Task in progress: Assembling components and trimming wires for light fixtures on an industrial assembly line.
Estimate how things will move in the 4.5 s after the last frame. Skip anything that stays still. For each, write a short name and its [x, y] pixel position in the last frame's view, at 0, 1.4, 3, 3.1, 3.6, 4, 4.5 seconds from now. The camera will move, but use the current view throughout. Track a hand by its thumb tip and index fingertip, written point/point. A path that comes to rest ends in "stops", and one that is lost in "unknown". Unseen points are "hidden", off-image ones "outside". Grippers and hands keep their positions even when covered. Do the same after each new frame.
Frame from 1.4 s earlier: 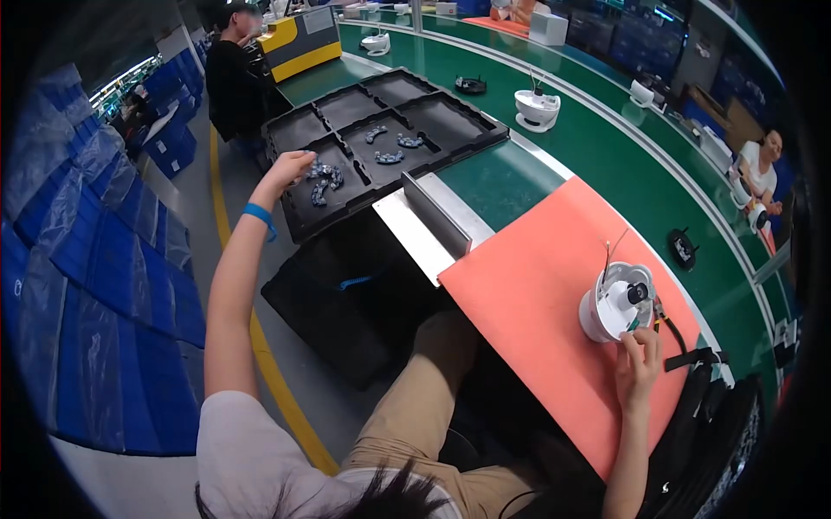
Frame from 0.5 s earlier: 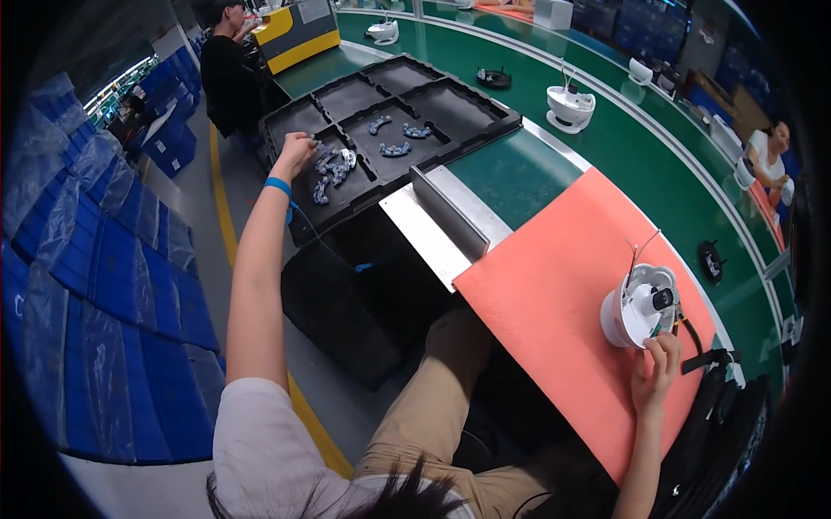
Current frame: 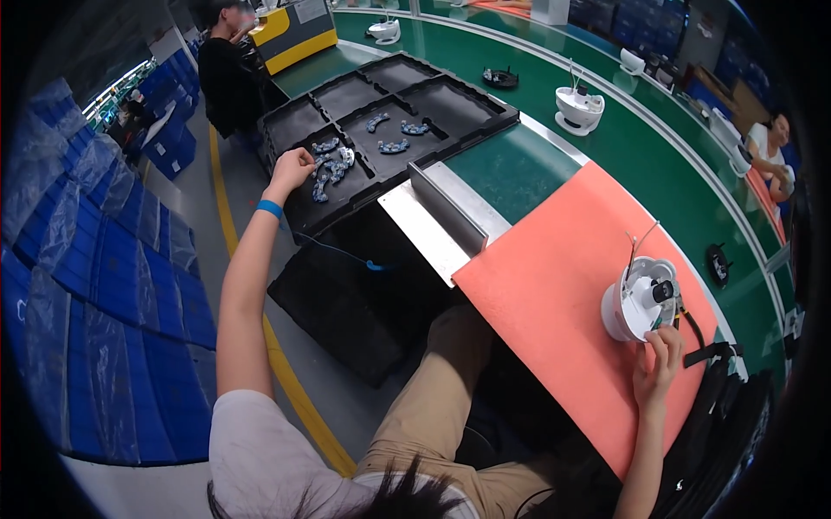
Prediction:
black and yellow cutting pliers: [683, 317] [668, 332] [662, 277] [672, 265] [670, 215] [650, 191] [609, 351]
white fixture housing with wires: [640, 300] [643, 298] [740, 269] [740, 260] [739, 239] [754, 286] [754, 286]
white fixture housing with wires: [579, 109] [579, 109] [579, 109] [579, 109] [579, 109] [705, 185] [675, 289]
left hand: [313, 169]/[310, 163] [618, 284]/[622, 278] [584, 227]/[583, 229] [585, 228]/[584, 229] [580, 225]/[584, 226] [573, 227]/[583, 224] [619, 257]/[622, 248]
right hand: [644, 348]/[651, 335] [664, 349]/[692, 333] [681, 289]/[685, 275] [692, 279]/[694, 265] [685, 229]/[691, 217] [673, 204]/[670, 190] [639, 344]/[642, 326]

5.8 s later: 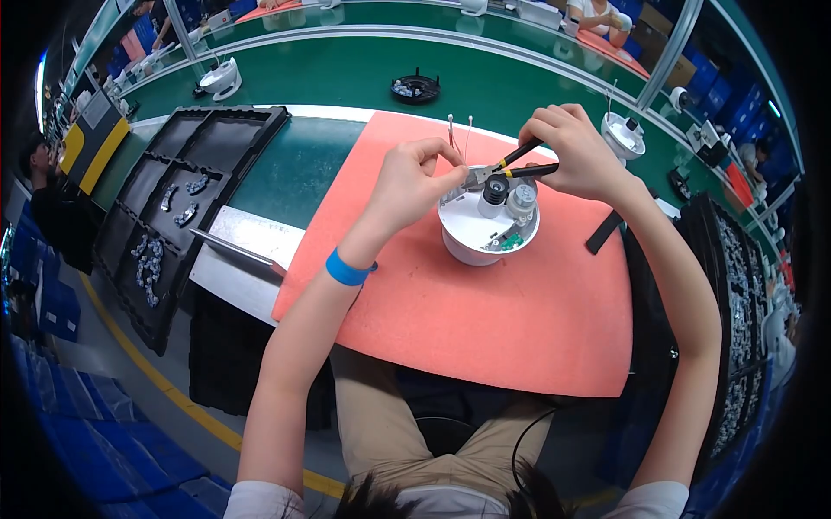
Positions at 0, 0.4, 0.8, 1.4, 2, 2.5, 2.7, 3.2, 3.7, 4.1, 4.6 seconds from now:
black and yellow cutting pliers: [504, 169] [523, 148] [497, 290] [540, 125] [472, 185] [451, 185] [450, 185] [465, 182] [460, 142] [450, 148] [442, 146]
white fixture housing with wires: [488, 221] [488, 221] [488, 213] [548, 104] [677, 171] stops
left hand: [460, 172]/[455, 169] [424, 139]/[421, 146] [391, 128]/[400, 148] [416, 137]/[405, 168] [411, 144]/[396, 171] [431, 368]/[450, 377] [408, 340]/[434, 342] [552, 431]/[564, 423] [580, 414]/[587, 393] [551, 420]/[553, 381] [536, 500]/[576, 490]
right hand: [531, 173]/[532, 146] [551, 161]/[552, 141] [523, 265]/[519, 241] [564, 130]/[559, 115] [475, 198]/[487, 181] [468, 201]/[476, 176] [465, 201]/[474, 177] [471, 198]/[483, 178] [466, 162]/[483, 160] [464, 169]/[481, 164] [461, 168]/[475, 162]

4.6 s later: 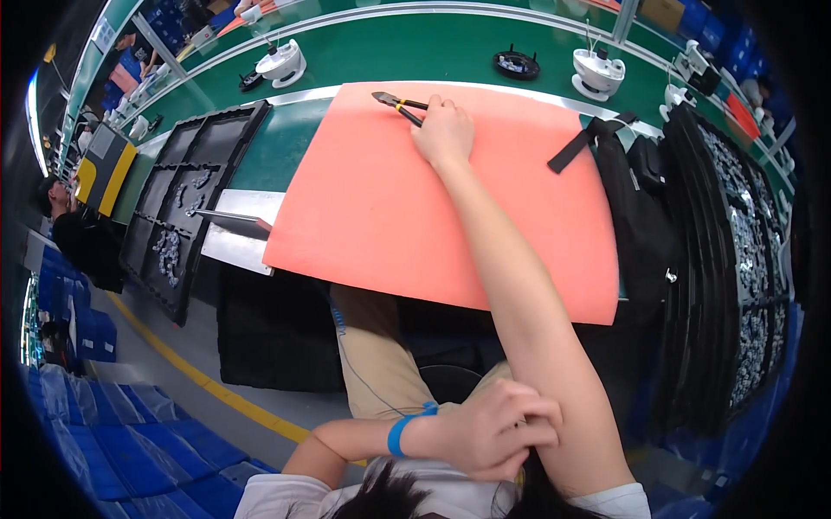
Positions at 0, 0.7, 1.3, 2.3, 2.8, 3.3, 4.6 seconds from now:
black and yellow cutting pliers: [400, 105] [402, 109] [463, 79] [332, 71] [380, 89] [455, 202] [455, 100]
white fixture housing with wires: [280, 62] [280, 62] [280, 62] [313, 51] [333, 52] [406, 137] [431, 145]
left hand: [511, 440]/[548, 430] [540, 428]/[551, 409] [442, 159]/[426, 160] [430, 131]/[426, 131] [383, 122]/[379, 125] [414, 117]/[387, 142] [411, 106]/[408, 110]
right hand: [422, 121]/[434, 113] [423, 122]/[435, 115] [447, 96]/[456, 106] [359, 64]/[347, 52] [408, 67]/[388, 60] [499, 173]/[472, 151] [502, 87]/[478, 66]

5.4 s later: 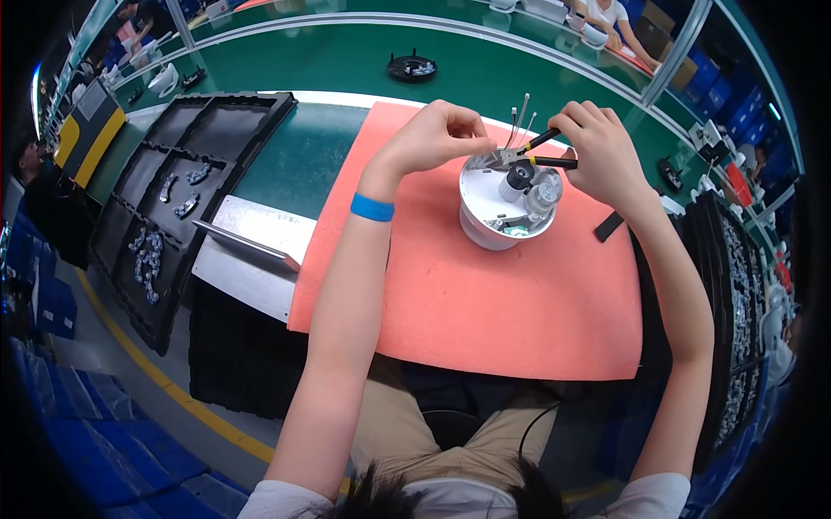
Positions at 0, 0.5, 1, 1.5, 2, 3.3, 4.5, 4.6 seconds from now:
black and yellow cutting pliers: [530, 156] [530, 158] [533, 155] [531, 157] [540, 149] [578, 122] [511, 154] [510, 155]
white fixture housing with wires: [508, 200] [508, 200] [508, 200] [508, 200] [508, 200] [585, 109] [635, 128] [635, 128]
left hand: [494, 147]/[482, 152] [493, 147]/[482, 151] [492, 142]/[479, 147] [492, 141]/[478, 146] [481, 127]/[469, 135] [439, 152]/[435, 151] [488, 103]/[488, 107] [488, 103]/[487, 106]
right hand: [574, 152]/[562, 133] [573, 165]/[565, 149] [582, 158]/[562, 138] [581, 161]/[558, 139] [580, 162]/[572, 148] [600, 136]/[597, 117] [497, 167]/[503, 161] [496, 167]/[503, 161]

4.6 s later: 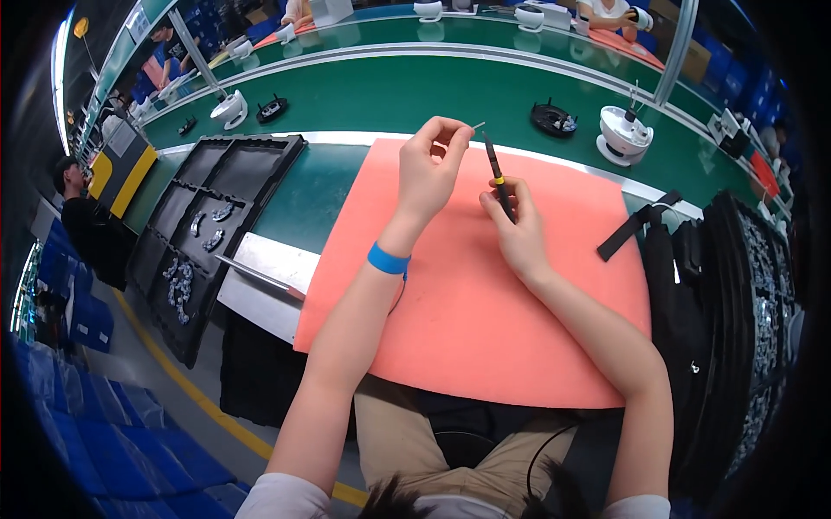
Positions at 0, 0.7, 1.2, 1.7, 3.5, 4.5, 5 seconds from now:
black and yellow cutting pliers: [499, 180] [500, 181] [491, 182] [476, 206] [487, 199] stops
small white cable tie offcut: [478, 126] [491, 141] [477, 128] [470, 127] hidden hidden hidden
left hand: [466, 132]/[468, 135] [477, 144]/[474, 145] [462, 130]/[464, 133] [460, 131]/[468, 135] [468, 156]/[472, 162] [471, 162]/[484, 152] [472, 160]/[482, 147]
right hand: [483, 194]/[494, 187] [483, 192]/[494, 188] [499, 189]/[466, 205] [501, 190]/[440, 244] [506, 186]/[462, 236] [501, 187]/[465, 230] [499, 188]/[465, 226]

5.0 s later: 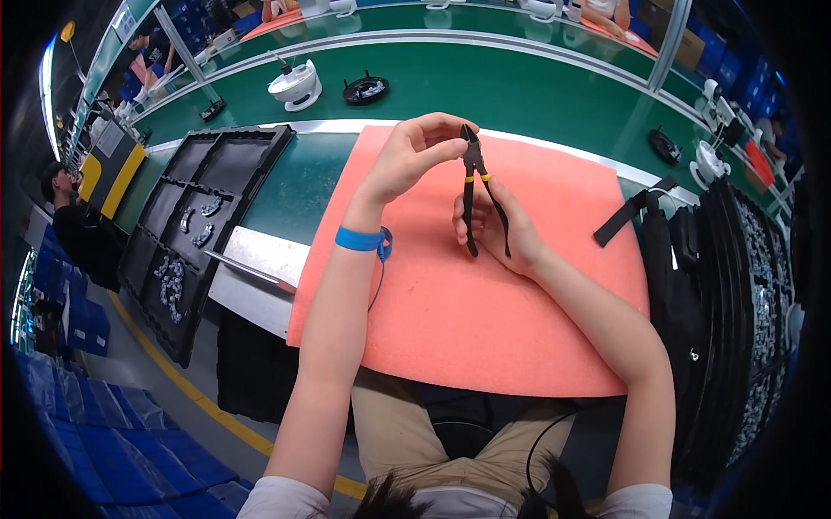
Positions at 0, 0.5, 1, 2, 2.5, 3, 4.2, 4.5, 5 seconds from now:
left hand: [465, 144]/[475, 131] [459, 141]/[472, 133] [455, 138]/[467, 133] [455, 140]/[459, 143] [449, 129]/[452, 124] [449, 126]/[446, 122] [461, 135]/[464, 128] [452, 133]/[452, 122] [451, 133]/[435, 124]

